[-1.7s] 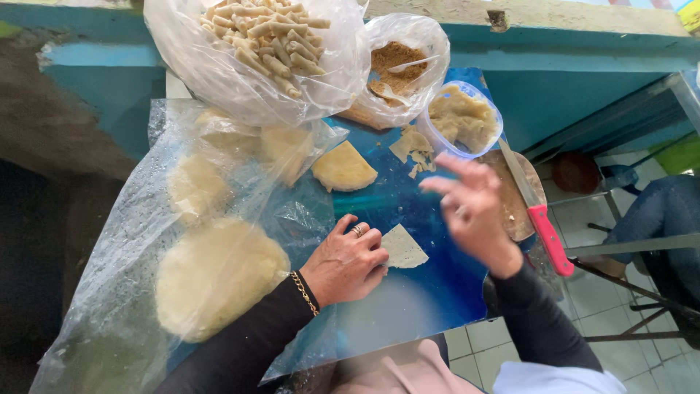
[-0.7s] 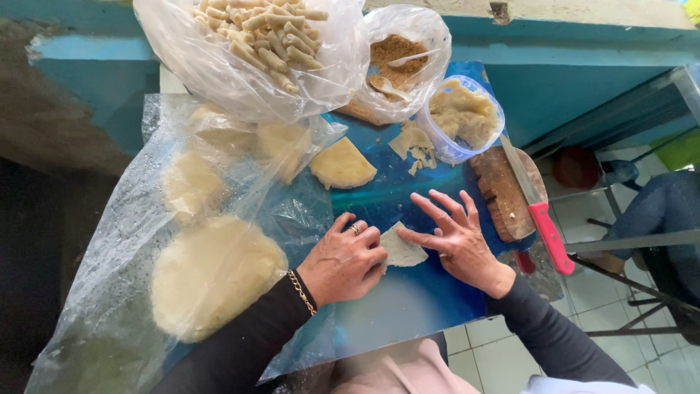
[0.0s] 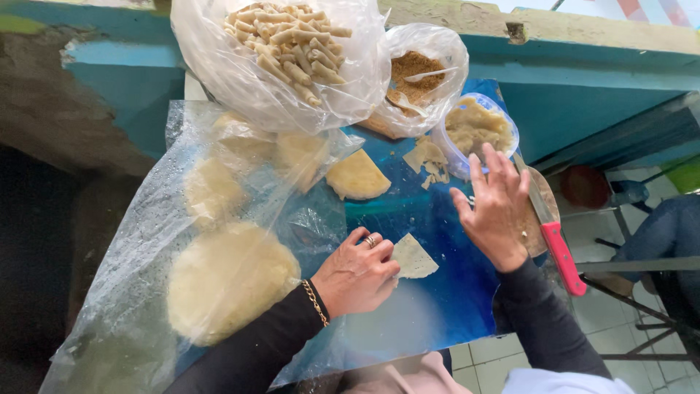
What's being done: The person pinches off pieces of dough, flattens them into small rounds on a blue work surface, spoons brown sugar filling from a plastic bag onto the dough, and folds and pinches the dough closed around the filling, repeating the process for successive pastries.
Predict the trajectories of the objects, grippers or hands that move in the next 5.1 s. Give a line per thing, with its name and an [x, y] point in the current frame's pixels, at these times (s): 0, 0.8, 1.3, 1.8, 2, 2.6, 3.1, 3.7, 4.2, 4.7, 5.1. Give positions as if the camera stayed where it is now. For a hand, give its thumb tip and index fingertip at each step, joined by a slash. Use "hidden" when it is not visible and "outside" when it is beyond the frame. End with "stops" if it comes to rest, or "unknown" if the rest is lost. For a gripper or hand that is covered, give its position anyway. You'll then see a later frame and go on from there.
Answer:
small plastic spoon: [406, 104] [425, 98] [437, 95] [421, 242] [421, 243] [426, 246] [450, 152] [407, 100] stops
left hand: [391, 281]/[382, 276] [392, 280]/[382, 275] [389, 266]/[382, 264] [388, 277]/[412, 245] [388, 280]/[409, 249] [385, 281]/[404, 257] [384, 258]/[379, 247] [386, 257]/[377, 247] [386, 252]/[379, 249] [392, 275]/[393, 263] [393, 260]/[388, 257]
right hand: [455, 191]/[471, 158] [394, 96]/[393, 92] [448, 95]/[445, 91] [427, 241]/[427, 234] [428, 241]/[426, 233] [436, 247]/[431, 238] [463, 152]/[459, 147] [438, 112]/[443, 103] [421, 260]/[426, 254] [409, 276]/[417, 258] [405, 267]/[407, 258]

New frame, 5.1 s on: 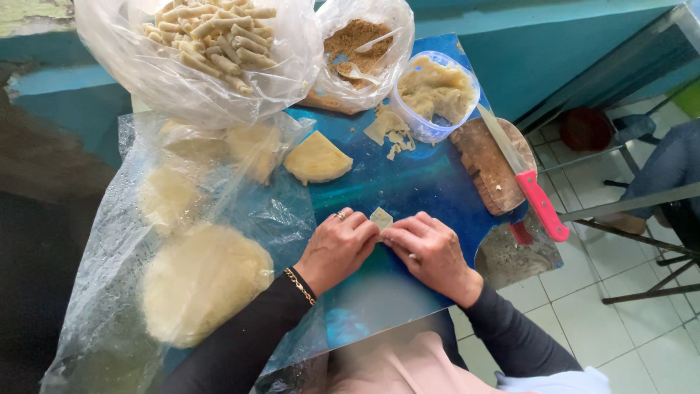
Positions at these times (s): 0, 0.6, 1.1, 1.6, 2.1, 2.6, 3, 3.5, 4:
thin triangular pastry wrapper: [381, 222] [381, 223] [382, 219] [381, 217] [383, 215] [380, 197] [328, 38] hidden hidden
left hand: [375, 238]/[369, 235] [372, 224]/[370, 222] [377, 227]/[373, 227] [378, 234]/[376, 227] [374, 217]/[372, 214] [381, 198]/[376, 198] [382, 199]/[376, 202] [377, 203]/[373, 201] [339, 187]/[335, 183]
right hand: [388, 243]/[388, 233] [388, 244]/[389, 232] [391, 227]/[393, 215] [387, 227]/[387, 217] [398, 220]/[391, 205] [390, 213]/[383, 183] [333, 39]/[318, 11] [334, 170]/[328, 158] [335, 147]/[336, 142]

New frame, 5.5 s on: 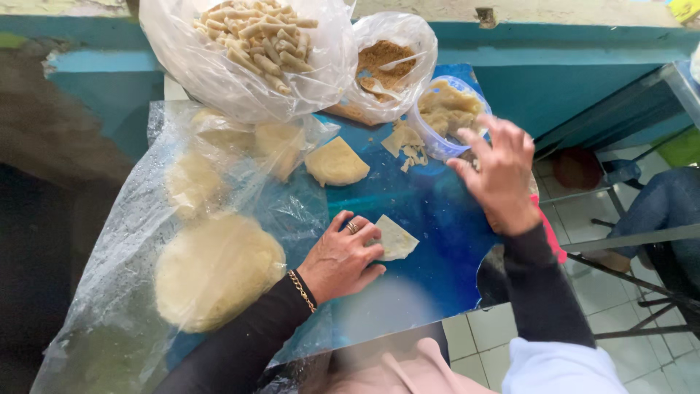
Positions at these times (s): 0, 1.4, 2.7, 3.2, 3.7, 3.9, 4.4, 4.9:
small plastic spoon: [381, 90] [381, 90] hidden [395, 76] [409, 216] [401, 232] [403, 233] [424, 133]
left hand: [380, 271]/[373, 257] [380, 270]/[375, 257] [380, 272]/[375, 261] [378, 272]/[374, 262] [375, 253]/[383, 231] [374, 266]/[391, 237] [373, 272]/[380, 250] [375, 266]/[376, 245]
right hand: [448, 163]/[460, 134] [418, 234]/[383, 218] [380, 84]/[386, 80] [405, 67]/[397, 70] [420, 213]/[416, 208] [410, 230]/[407, 226] [413, 231]/[413, 224] [441, 132]/[436, 133]

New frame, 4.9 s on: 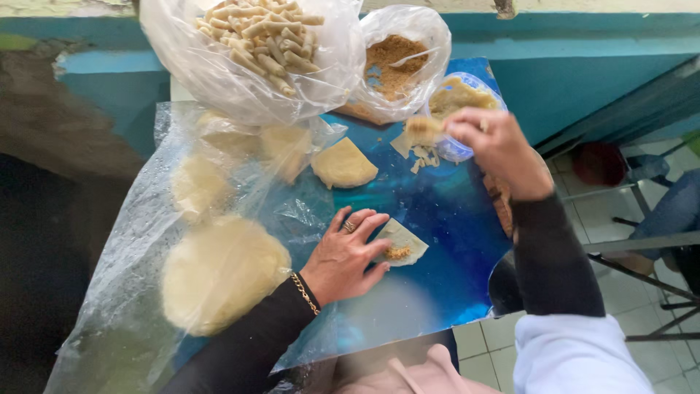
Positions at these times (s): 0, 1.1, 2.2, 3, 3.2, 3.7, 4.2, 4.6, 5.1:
thin triangular pastry wrapper: [400, 244] [396, 242] [391, 233] [393, 235] [392, 232] [392, 230] [392, 227] [393, 221] [390, 182]
small plastic spoon: [436, 130] [387, 82] stops
left hand: [384, 267]/[385, 246] [381, 251]/[370, 249] [382, 243]/[380, 240] [384, 247]/[381, 244] [382, 243]/[379, 241] [383, 239]/[380, 237] [383, 235]/[381, 232] [383, 227]/[382, 224] [372, 213]/[381, 206]
right hand: [455, 128]/[449, 130] [415, 246]/[422, 238] [395, 244]/[397, 238] [398, 255]/[399, 241] [395, 246]/[396, 238] [398, 245]/[400, 232] [399, 241]/[399, 223] [414, 236]/[397, 212] [399, 182]/[392, 166]

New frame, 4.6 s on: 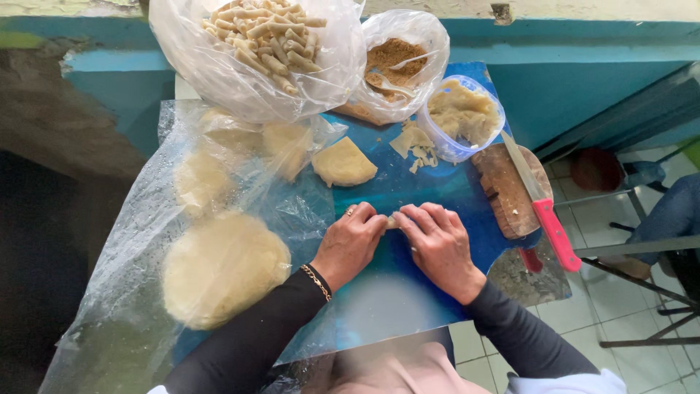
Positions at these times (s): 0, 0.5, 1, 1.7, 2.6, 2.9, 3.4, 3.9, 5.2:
thin triangular pastry wrapper: [392, 221] [392, 182] [315, 80] hidden hidden hidden hidden hidden hidden
large plastic bag of rolled pastries: [259, 44] [259, 44] [259, 44] outside [276, 28] [290, 28] [283, 21] [265, 20] [263, 55]
left hand: [382, 228]/[381, 225] [372, 215]/[380, 207] [378, 220]/[385, 213] [249, 8]/[235, 2] [248, 3]/outside outside outside [306, 70]/[299, 52] [353, 210]/[355, 179]
right hand: [413, 238]/[396, 214] [398, 184]/[391, 168] [334, 84]/[323, 67] outside [284, 8]/outside outside outside [399, 72]/[402, 31] [406, 135]/[400, 135]

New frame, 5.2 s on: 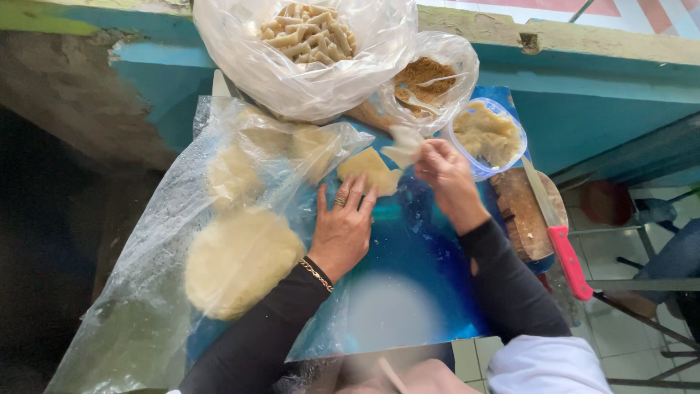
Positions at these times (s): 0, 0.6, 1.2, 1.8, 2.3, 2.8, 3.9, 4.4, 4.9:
torn thin pastry wrapper: [404, 148] [408, 254] [416, 255] [420, 259] [420, 260] [420, 256] stops
left hand: [368, 216]/[374, 186] [388, 265]/[391, 255] [406, 240]/[406, 234] [414, 248]/[423, 239] [410, 242]/[419, 231] [406, 265]/[415, 258] [407, 283]/[420, 272] stops
right hand: [426, 149]/[420, 148] [413, 279]/[409, 265] [442, 250]/[442, 242] [441, 265]/[443, 246] [438, 273]/[439, 255] [439, 269]/[442, 264] [464, 168]/[463, 145] [477, 182]/[483, 168] [471, 178]/[478, 169]

